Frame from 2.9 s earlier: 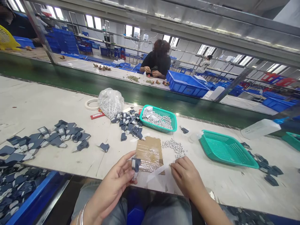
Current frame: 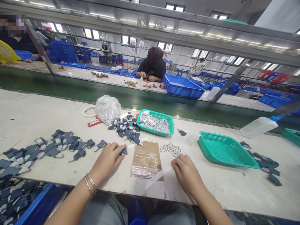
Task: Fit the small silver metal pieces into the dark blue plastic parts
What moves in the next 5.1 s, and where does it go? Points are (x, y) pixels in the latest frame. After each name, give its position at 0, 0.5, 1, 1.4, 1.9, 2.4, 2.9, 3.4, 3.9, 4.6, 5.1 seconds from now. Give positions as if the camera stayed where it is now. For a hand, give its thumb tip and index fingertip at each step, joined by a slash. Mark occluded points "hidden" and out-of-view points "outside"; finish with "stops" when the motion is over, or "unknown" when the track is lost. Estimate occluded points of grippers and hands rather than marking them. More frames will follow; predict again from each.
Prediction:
dark blue plastic part: (123, 151) (119, 161) (122, 168) (122, 170) (123, 171) (123, 173) (129, 174) (141, 176) (141, 182) (87, 158) (87, 158)
left hand: (122, 154)/(126, 147) (120, 163)/(120, 155) (123, 171)/(123, 162) (123, 173)/(122, 164) (124, 175)/(123, 165) (125, 176)/(124, 165) (132, 178)/(131, 169) (144, 181)/(144, 170) (143, 187)/(145, 174) (121, 145)/(129, 140) (133, 145)/(132, 148)
right hand: (174, 161)/(174, 166) (174, 162)/(172, 163) (170, 161)/(167, 160) (169, 163)/(168, 165) (169, 164)/(167, 164) (168, 166)/(167, 169) (150, 165)/(154, 174) (155, 170)/(152, 173) (150, 185)/(149, 191) (177, 172)/(173, 166) (177, 159)/(175, 159)

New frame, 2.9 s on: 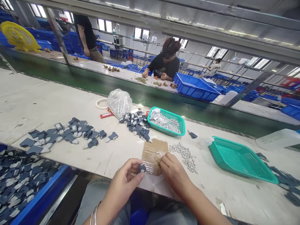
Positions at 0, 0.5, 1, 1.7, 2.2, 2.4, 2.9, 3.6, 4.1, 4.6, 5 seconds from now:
dark blue plastic part: (142, 169) (154, 172) (154, 177) (101, 148) stops
dark blue plastic part: hidden hidden hidden hidden hidden hidden (124, 148) (128, 155) (136, 164) (140, 167) (143, 168)
left hand: (143, 173)/(142, 164) (156, 178)/(156, 167) (154, 183)/(156, 171) (133, 139)/(140, 136) (144, 141)/(142, 144) (135, 146)/(135, 147) (127, 148)/(126, 146) (133, 156)/(129, 150) (141, 167)/(137, 158) (143, 171)/(141, 161) (145, 173)/(143, 163)
right hand: (160, 162)/(163, 171) (168, 169)/(165, 171) (163, 183)/(161, 188) (188, 174)/(184, 167) (188, 161)/(185, 161) (185, 159)/(182, 163) (183, 165)/(180, 162) (187, 164)/(184, 161) (183, 164)/(181, 166) (166, 163)/(165, 167) (161, 164)/(163, 172)

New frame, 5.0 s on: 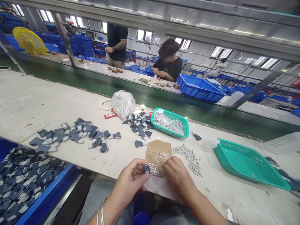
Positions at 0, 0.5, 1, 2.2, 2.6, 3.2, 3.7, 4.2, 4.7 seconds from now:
dark blue plastic part: (147, 169) (160, 174) (158, 177) hidden (120, 143) stops
dark blue plastic part: (139, 144) (139, 144) (139, 144) (137, 143) (137, 154) (142, 162) (143, 168) (147, 170) (159, 174)
left hand: (149, 174)/(147, 164) (161, 179)/(162, 167) (159, 182)/(161, 171) (140, 145)/(137, 138) (140, 152)/(135, 145) (145, 163)/(142, 158) (149, 173)/(144, 167) (150, 176)/(147, 166) (160, 181)/(160, 169)
right hand: (165, 165)/(167, 174) (171, 173)/(169, 173) (168, 181)/(163, 183) (202, 175)/(199, 173) (202, 175)/(200, 179) (200, 182)/(198, 182) (183, 170)/(181, 172) (166, 165)/(168, 174) (171, 175)/(168, 176)

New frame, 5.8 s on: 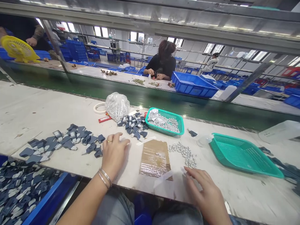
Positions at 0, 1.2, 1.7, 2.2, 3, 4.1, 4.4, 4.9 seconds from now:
dark blue plastic part: hidden (139, 162) (145, 170) (147, 172) (153, 177) (114, 145) stops
dark blue plastic part: hidden hidden hidden hidden hidden (138, 146) (142, 165) (141, 169)
left hand: (127, 143)/(130, 142) (142, 165)/(139, 155) (146, 173)/(144, 165) (147, 176)/(147, 166) (153, 181)/(156, 171) (138, 147)/(139, 142) (143, 167)/(142, 161) (142, 171)/(141, 165)
right hand: (188, 175)/(184, 169) (188, 177)/(184, 173) (169, 164)/(168, 169) (162, 163)/(162, 167) (162, 184)/(155, 185) (188, 164)/(187, 164) (185, 165)/(183, 168) (185, 166)/(184, 167)

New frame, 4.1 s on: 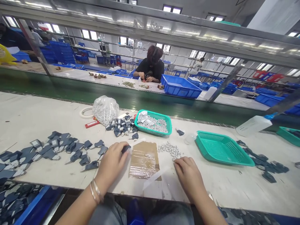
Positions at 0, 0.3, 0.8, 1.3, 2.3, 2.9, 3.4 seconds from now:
dark blue plastic part: (126, 149) (130, 168) (129, 172) (130, 173) (130, 173) (136, 173) (143, 177)
left hand: (126, 150)/(127, 145) (130, 170)/(130, 164) (130, 174)/(129, 168) (131, 176)/(131, 170) (131, 178)/(129, 166) (136, 177)/(136, 166) (143, 182)/(145, 170)
right hand: (176, 162)/(175, 163) (173, 163)/(171, 167) (173, 164)/(172, 165) (170, 161)/(172, 164) (164, 162)/(164, 165) (151, 162)/(150, 166) (152, 176)/(147, 178)

